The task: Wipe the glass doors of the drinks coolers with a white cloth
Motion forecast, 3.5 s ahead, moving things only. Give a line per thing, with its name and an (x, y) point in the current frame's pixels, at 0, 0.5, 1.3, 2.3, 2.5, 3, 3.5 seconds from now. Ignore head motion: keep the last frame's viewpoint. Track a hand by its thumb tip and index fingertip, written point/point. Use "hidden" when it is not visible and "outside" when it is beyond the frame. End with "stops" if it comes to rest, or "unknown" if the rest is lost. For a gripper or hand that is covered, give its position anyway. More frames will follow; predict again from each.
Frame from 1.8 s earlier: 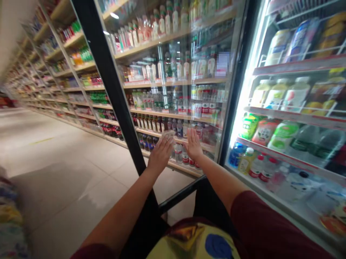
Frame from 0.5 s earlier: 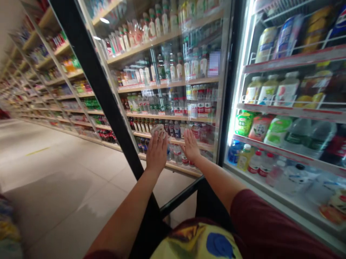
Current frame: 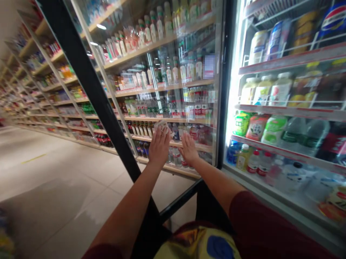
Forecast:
white cloth: (163, 129) (155, 116) (185, 123) (173, 133) (153, 119) (139, 129) (143, 134)
black-framed glass cooler door: (157, 92) (152, 89) (155, 91) (157, 94) (160, 92) (159, 94) (165, 92)
left hand: (170, 143)/(172, 133) (168, 133)/(169, 121) (188, 133)/(192, 124) (177, 142)/(179, 134) (166, 132)/(166, 120) (154, 142)/(152, 129) (159, 144)/(157, 133)
right hand: (179, 148)/(181, 136) (198, 124)/(202, 114) (197, 121)/(201, 110) (198, 121)/(201, 111) unknown

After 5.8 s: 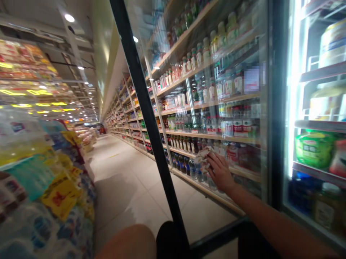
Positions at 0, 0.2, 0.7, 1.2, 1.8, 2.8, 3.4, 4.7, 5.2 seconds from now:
white cloth: (204, 158) (205, 148) (201, 151) (211, 140) (215, 144) (221, 147) (230, 147) (220, 138) (208, 141)
black-framed glass cooler door: (208, 115) (206, 114) (205, 117) (208, 117) (208, 117) (194, 114) (191, 117) (190, 121) (190, 120)
right hand: (210, 165)/(205, 155) (211, 155)/(207, 142) (208, 155)/(202, 145) (214, 148)/(212, 135) (214, 153)/(213, 142) (219, 156)/(218, 144) (232, 153)/(232, 141) (221, 141)/(219, 129) (210, 147)/(205, 136)

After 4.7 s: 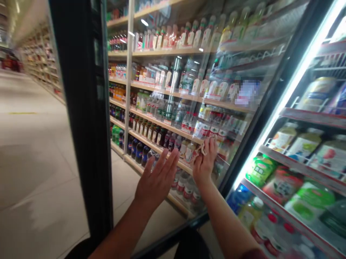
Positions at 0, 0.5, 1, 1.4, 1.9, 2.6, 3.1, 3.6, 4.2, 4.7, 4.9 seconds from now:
white cloth: (205, 147) (191, 148) (192, 146) (205, 148) (219, 144) (227, 156) (209, 156) (190, 155) (192, 131) (189, 136) (181, 144)
black-framed glass cooler door: (174, 112) (176, 110) (174, 106) (172, 104) (172, 106) (170, 107) (173, 107) (181, 108) (186, 103) stops
left hand: (176, 170)/(179, 155) (175, 170)/(177, 154) (175, 170)/(176, 155) (174, 170)/(177, 154) (174, 169)/(177, 154) (174, 170)/(177, 154) (173, 166)/(176, 151) (166, 153)/(169, 140) (166, 150)/(169, 137) stops
right hand: (204, 151)/(209, 137) (189, 156)/(191, 141) (192, 155)/(193, 140) (203, 156)/(206, 142) (215, 152)/(220, 138) (227, 156)/(228, 146) (209, 160)/(215, 148) (191, 160)/(189, 149) (188, 142)/(188, 129) (187, 143)/(186, 130) (182, 148)/(178, 137)

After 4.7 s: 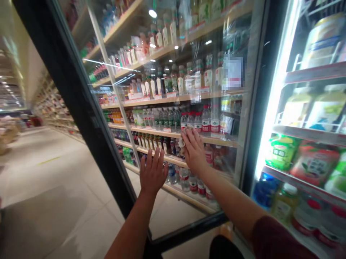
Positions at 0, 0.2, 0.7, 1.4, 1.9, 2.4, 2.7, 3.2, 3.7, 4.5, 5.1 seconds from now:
white cloth: (185, 142) (180, 153) (178, 139) (182, 146) (182, 155) (182, 158) (197, 141) (198, 146) (174, 154) (208, 135) (222, 139)
black-framed glass cooler door: (174, 108) (175, 110) (178, 107) (187, 109) (189, 109) (190, 109) (189, 109) (189, 108) (189, 110) (179, 108) (172, 104)
right hand: (187, 151)/(181, 138) (182, 157)/(174, 147) (180, 147)/(172, 135) (184, 152)/(176, 142) (187, 159)/(178, 152) (188, 162)/(177, 156) (195, 150)/(191, 140) (197, 152)/(193, 141) (179, 158)/(169, 150) (207, 144)/(205, 133) (221, 144)/(221, 132)

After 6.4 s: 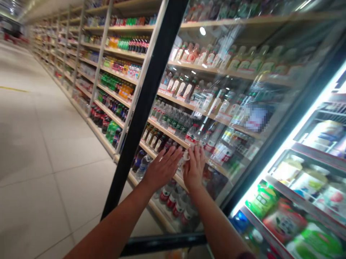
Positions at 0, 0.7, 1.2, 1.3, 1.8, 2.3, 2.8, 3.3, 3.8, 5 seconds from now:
white cloth: (190, 153) (209, 154) (212, 152) (209, 153) (185, 158) (173, 140) (179, 136) (178, 140) (169, 146) (178, 154)
right hand: (191, 161)/(192, 148) (205, 164)/(207, 152) (207, 162)/(210, 150) (203, 163)/(207, 151) (185, 171)/(195, 155) (196, 169)/(204, 160) (196, 172)/(203, 161) (196, 174)/(203, 164) (196, 174)/(203, 164) (190, 178)/(201, 168)

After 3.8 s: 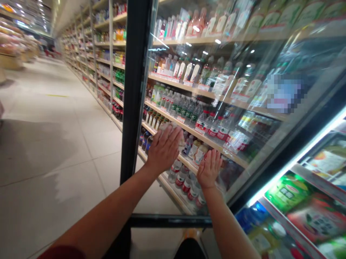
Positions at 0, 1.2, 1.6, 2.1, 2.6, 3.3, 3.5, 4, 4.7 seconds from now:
white cloth: (170, 134) (180, 143) (178, 128) (194, 137) (189, 149) (178, 163) (184, 133) (185, 137) (175, 150)
black-framed glass cooler door: (212, 84) (208, 89) (207, 89) (216, 93) (217, 94) (215, 93) (218, 94) (217, 94) (214, 93)
left hand: (178, 151)/(182, 136) (185, 154)/(193, 144) (187, 149)/(192, 135) (196, 153)/(204, 142) (190, 164)/(199, 154) (181, 172)/(190, 163) (188, 152)/(195, 138) (190, 154)/(195, 140) (180, 162)/(185, 150)
right hand: (203, 162)/(210, 152) (197, 167)/(208, 157) (195, 173)/(202, 163) (194, 173)/(200, 162) (193, 173)/(196, 162) (193, 172)/(196, 162) (193, 172)/(197, 162) stops

